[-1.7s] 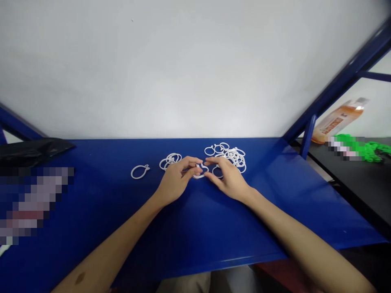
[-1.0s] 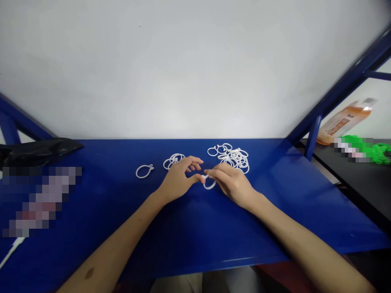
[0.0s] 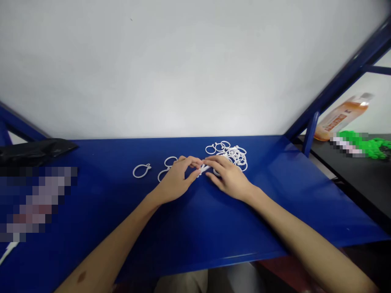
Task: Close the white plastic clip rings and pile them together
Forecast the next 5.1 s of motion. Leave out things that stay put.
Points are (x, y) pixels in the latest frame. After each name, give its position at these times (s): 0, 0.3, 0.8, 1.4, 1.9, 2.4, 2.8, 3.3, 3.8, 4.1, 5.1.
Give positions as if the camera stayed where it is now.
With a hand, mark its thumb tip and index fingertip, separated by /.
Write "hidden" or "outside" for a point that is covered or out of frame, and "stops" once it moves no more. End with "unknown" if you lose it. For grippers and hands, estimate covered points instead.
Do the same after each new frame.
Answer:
white plastic clip ring: (203, 168) (209, 174) (206, 172) (208, 173) (207, 177) (206, 179) (206, 182) (221, 158) hidden hidden hidden
white plastic clip ring: (201, 171) (207, 178) (202, 174) (198, 174) (195, 175) (194, 175) (195, 176) (193, 174) (204, 177) (205, 176) (206, 172)
left hand: (200, 169)/(203, 164) (205, 172)/(206, 167) (203, 171)/(204, 165) (201, 170)/(207, 167) (198, 169)/(204, 169) (197, 169)/(202, 173) (197, 170)/(204, 169) (199, 177)/(193, 169) (205, 183)/(209, 171) (207, 182)/(210, 167) (202, 166)/(198, 169)
right hand: (209, 172)/(203, 163) (210, 169)/(207, 170) (211, 166)/(207, 166) (211, 168)/(205, 165) (210, 173)/(202, 171) (209, 174)/(201, 173) (206, 179)/(199, 176) (224, 153)/(225, 155) (219, 156)/(219, 154) (207, 170)/(207, 162) (205, 178)/(202, 170)

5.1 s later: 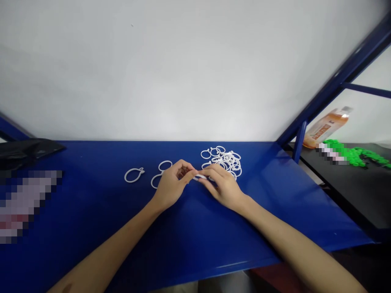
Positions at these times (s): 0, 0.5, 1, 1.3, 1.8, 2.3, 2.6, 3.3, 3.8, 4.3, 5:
white plastic clip ring: (200, 177) (200, 185) (201, 183) (215, 163) hidden hidden hidden hidden hidden hidden hidden
white plastic clip ring: (166, 166) (166, 166) (166, 166) (175, 169) (190, 174) (198, 177) (202, 181) (200, 181) (201, 189) (200, 192) (216, 161)
white plastic clip ring: (158, 181) (158, 181) (158, 181) (158, 181) (158, 181) (158, 181) (158, 181) (158, 181) (158, 181) (158, 181) (174, 182)
left hand: (197, 170)/(192, 173) (197, 175)/(197, 172) (194, 173)/(192, 171) (176, 169)/(172, 167) (195, 182)/(193, 182) (197, 174)/(198, 178) (199, 174)/(199, 174) (199, 173)/(191, 178) (199, 179)/(194, 179) (196, 180)/(194, 180) (201, 189)/(205, 183)
right hand: (199, 183)/(197, 175) (202, 179)/(199, 181) (202, 178)/(198, 178) (217, 159)/(215, 159) (216, 156)/(216, 154) (202, 178)/(197, 175) (203, 174)/(202, 175) (203, 176)/(198, 173) (203, 182)/(197, 184) (202, 185)/(196, 188) (218, 156)/(218, 157)

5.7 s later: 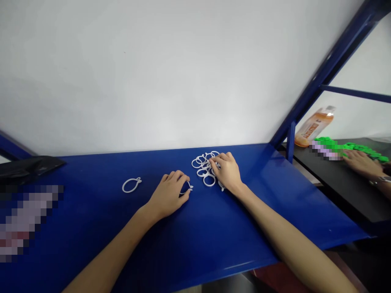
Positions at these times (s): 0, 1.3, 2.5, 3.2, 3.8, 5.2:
white plastic clip ring: (130, 186) (130, 186) (129, 185) (183, 178) (190, 188) (192, 187)
left hand: (187, 189)/(190, 183) (198, 193)/(200, 176) (170, 172)/(158, 170) (180, 185)/(190, 175) (199, 192)/(196, 182) (198, 192)/(199, 182)
right hand: (211, 159)/(210, 161) (195, 182)/(201, 185) (212, 160)/(218, 164) (207, 166)/(207, 165) (194, 186)/(199, 185) (194, 186)/(201, 186)

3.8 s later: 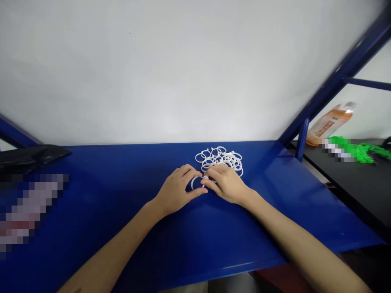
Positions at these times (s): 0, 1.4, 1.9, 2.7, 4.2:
white plastic clip ring: (197, 183) (199, 182) (208, 166) hidden hidden
left hand: (206, 188)/(202, 178) (204, 188)/(205, 177) (197, 175)/(194, 166) (193, 178)/(191, 170) (196, 180)/(200, 173)
right hand: (201, 181)/(205, 180) (201, 181)/(207, 182) (215, 165)/(212, 166) (207, 174)/(210, 155) (221, 156)/(224, 149)

